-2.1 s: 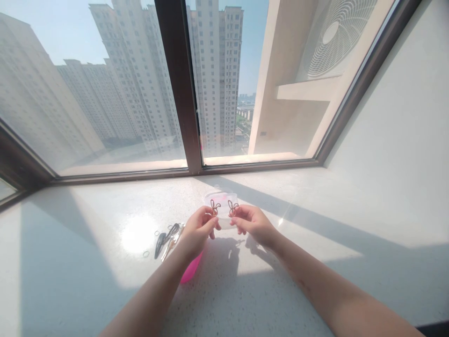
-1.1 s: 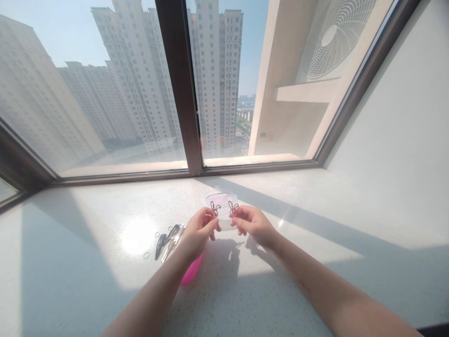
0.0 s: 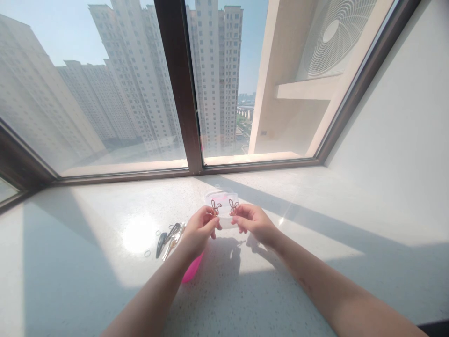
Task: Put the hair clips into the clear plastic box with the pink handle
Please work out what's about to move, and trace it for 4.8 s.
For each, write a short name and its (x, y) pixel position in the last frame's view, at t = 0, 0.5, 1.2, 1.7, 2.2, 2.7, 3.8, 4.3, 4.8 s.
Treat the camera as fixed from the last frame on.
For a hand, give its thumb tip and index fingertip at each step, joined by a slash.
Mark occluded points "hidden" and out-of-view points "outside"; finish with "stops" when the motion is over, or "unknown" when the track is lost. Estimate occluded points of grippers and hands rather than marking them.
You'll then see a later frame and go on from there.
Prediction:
bunny-ear metal hair clip: (215, 207) (216, 207) (216, 207) (216, 207) (217, 207) (217, 208) (225, 217) (225, 223) (221, 222)
bunny-ear metal hair clip: (234, 207) (233, 206) (233, 207) (233, 207) (233, 207) (233, 207) (228, 216) (229, 223) (226, 220)
left hand: (220, 218)/(217, 218) (220, 218)/(218, 218) (220, 219)/(218, 218) (221, 219)/(218, 219) (221, 219)/(218, 219) (220, 220)/(219, 219) (229, 226)/(225, 228) (229, 232)/(225, 236) (228, 231)/(227, 235)
right hand: (233, 219)/(232, 217) (233, 219)/(232, 217) (233, 219)/(232, 217) (233, 219)/(231, 217) (233, 220)/(232, 218) (233, 220)/(232, 218) (229, 227)/(221, 222) (230, 230)/(221, 232) (229, 231)/(221, 231)

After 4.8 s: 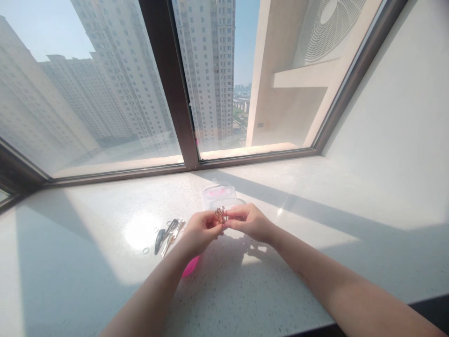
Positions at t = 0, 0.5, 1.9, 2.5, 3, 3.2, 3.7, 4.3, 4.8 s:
bunny-ear metal hair clip: (219, 216) (218, 215) (217, 217) (221, 212) (221, 215) (220, 215) (222, 215) (231, 195) (233, 201)
bunny-ear metal hair clip: (223, 214) (223, 214) (221, 215) (225, 211) (223, 214) (222, 215) (224, 215) (233, 195) (235, 201)
clear plastic box with pink handle: (220, 203) (220, 203) (220, 203) (220, 203) (220, 203) (220, 203) (220, 203) (223, 204) (232, 211)
left hand: (226, 225)/(225, 229) (227, 225)/(226, 229) (228, 227)/(229, 232) (226, 217)/(225, 216) (219, 211)/(220, 215) (216, 213)/(218, 216) (215, 213)/(220, 215) (211, 205)/(211, 191) (218, 220)/(220, 223)
right hand: (226, 225)/(218, 225) (226, 219)/(220, 224) (225, 220)/(225, 219) (227, 217)/(228, 216) (226, 220)/(226, 218) (225, 221)/(225, 216) (228, 219)/(223, 211) (237, 200)/(235, 194) (240, 204)/(235, 200)

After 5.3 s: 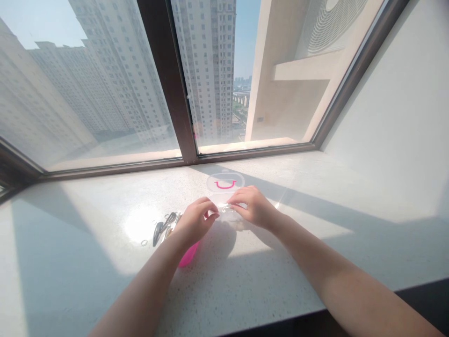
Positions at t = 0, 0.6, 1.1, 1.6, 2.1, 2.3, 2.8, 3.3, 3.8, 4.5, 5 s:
long gold hair clip: (168, 233) (168, 233) (168, 233) (168, 233) (168, 233) (168, 233) (172, 231) (175, 228) (173, 224) (183, 214) (182, 214)
left hand: (216, 215)/(218, 217) (217, 215)/(218, 217) (217, 216)/(219, 213) (200, 198)/(202, 199) (170, 209)/(168, 210) (173, 217)/(167, 216) (170, 227)/(171, 224) (178, 216)/(183, 217) (176, 208)/(178, 215) (184, 213)/(190, 215) (187, 215)/(187, 216)
right hand: (232, 207)/(228, 207) (232, 206)/(236, 214) (238, 195)/(239, 206) (243, 191)/(240, 200) (238, 212)/(240, 222) (234, 215)/(237, 226) (234, 213)/(237, 224) stops

